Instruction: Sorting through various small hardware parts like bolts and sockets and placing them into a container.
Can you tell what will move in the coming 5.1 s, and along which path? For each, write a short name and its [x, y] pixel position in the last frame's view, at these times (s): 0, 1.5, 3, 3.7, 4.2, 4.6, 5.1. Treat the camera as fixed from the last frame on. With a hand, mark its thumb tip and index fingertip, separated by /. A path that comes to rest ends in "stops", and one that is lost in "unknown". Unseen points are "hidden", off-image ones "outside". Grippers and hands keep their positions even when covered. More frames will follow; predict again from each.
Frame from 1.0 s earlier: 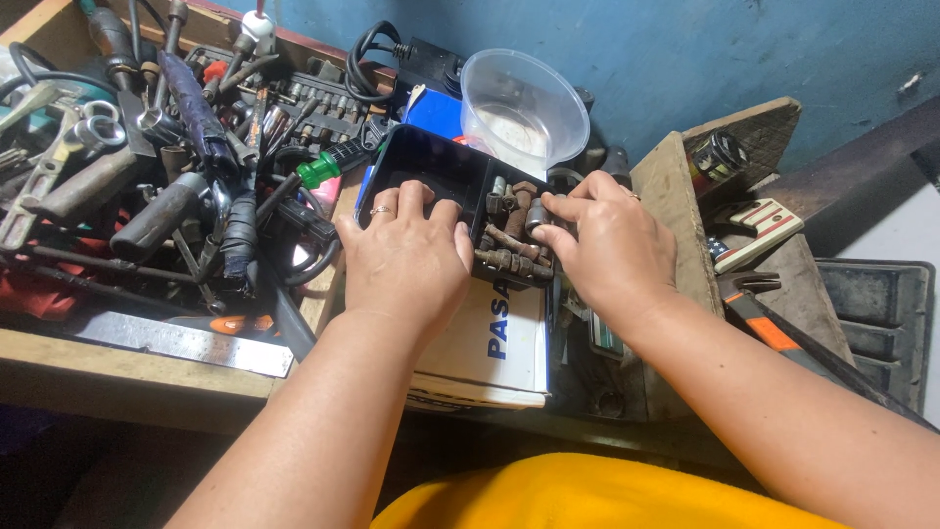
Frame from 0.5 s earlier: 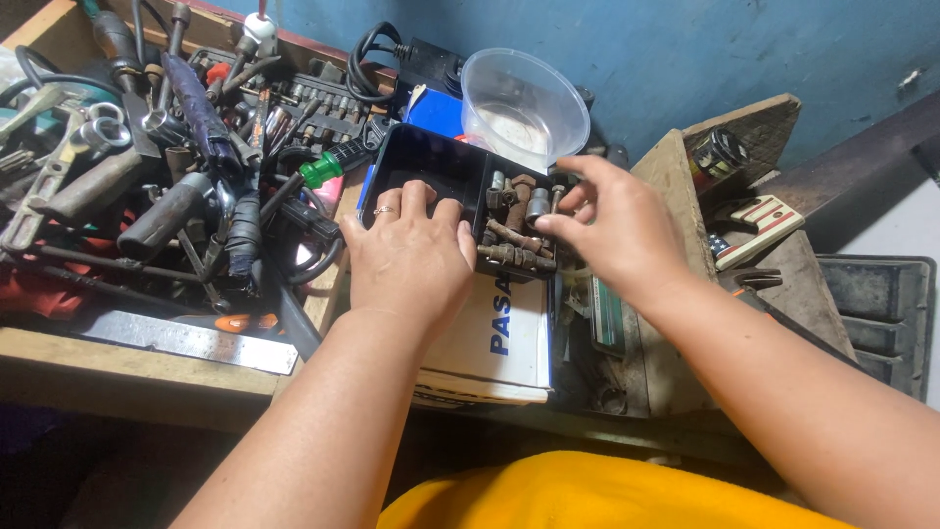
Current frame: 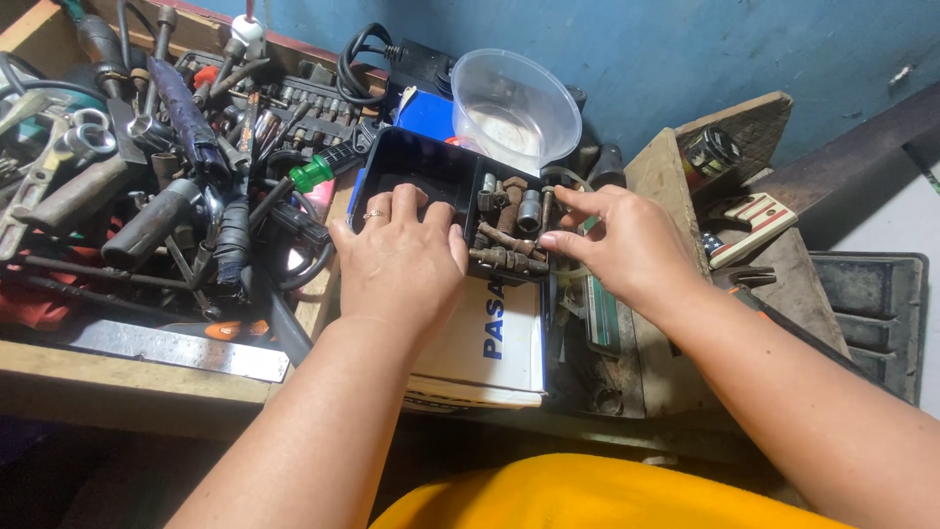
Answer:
slim rusty bolt: [507, 240] [501, 244] [674, 211] stops
long thin brass-colored bolt: [545, 213] [685, 194] stops
left hand: [450, 230]/[437, 222] [444, 230]/[434, 219] [455, 232]/[440, 224] [506, 236]/[492, 203] [696, 304]/[716, 247] [736, 323]/[678, 281] [733, 326]/[667, 266]
right hand: [542, 243]/[558, 188] [526, 250]/[519, 237] [533, 262]/[526, 205] [779, 301]/[767, 291] [775, 306]/[766, 301] [755, 291]/[740, 290] [712, 294]/[704, 292]

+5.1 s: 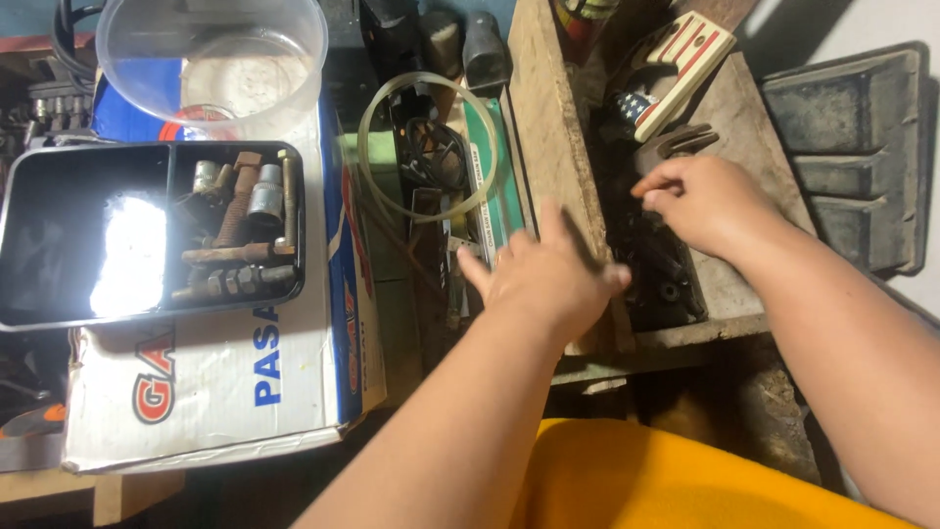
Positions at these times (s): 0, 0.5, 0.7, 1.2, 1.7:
left hand: [629, 272]/[546, 199] [627, 257]/[579, 135] stops
right hand: [651, 201]/[646, 197] [612, 184]/[607, 195] [615, 184]/[607, 201] [626, 231]/[629, 226] [641, 273]/[658, 228]

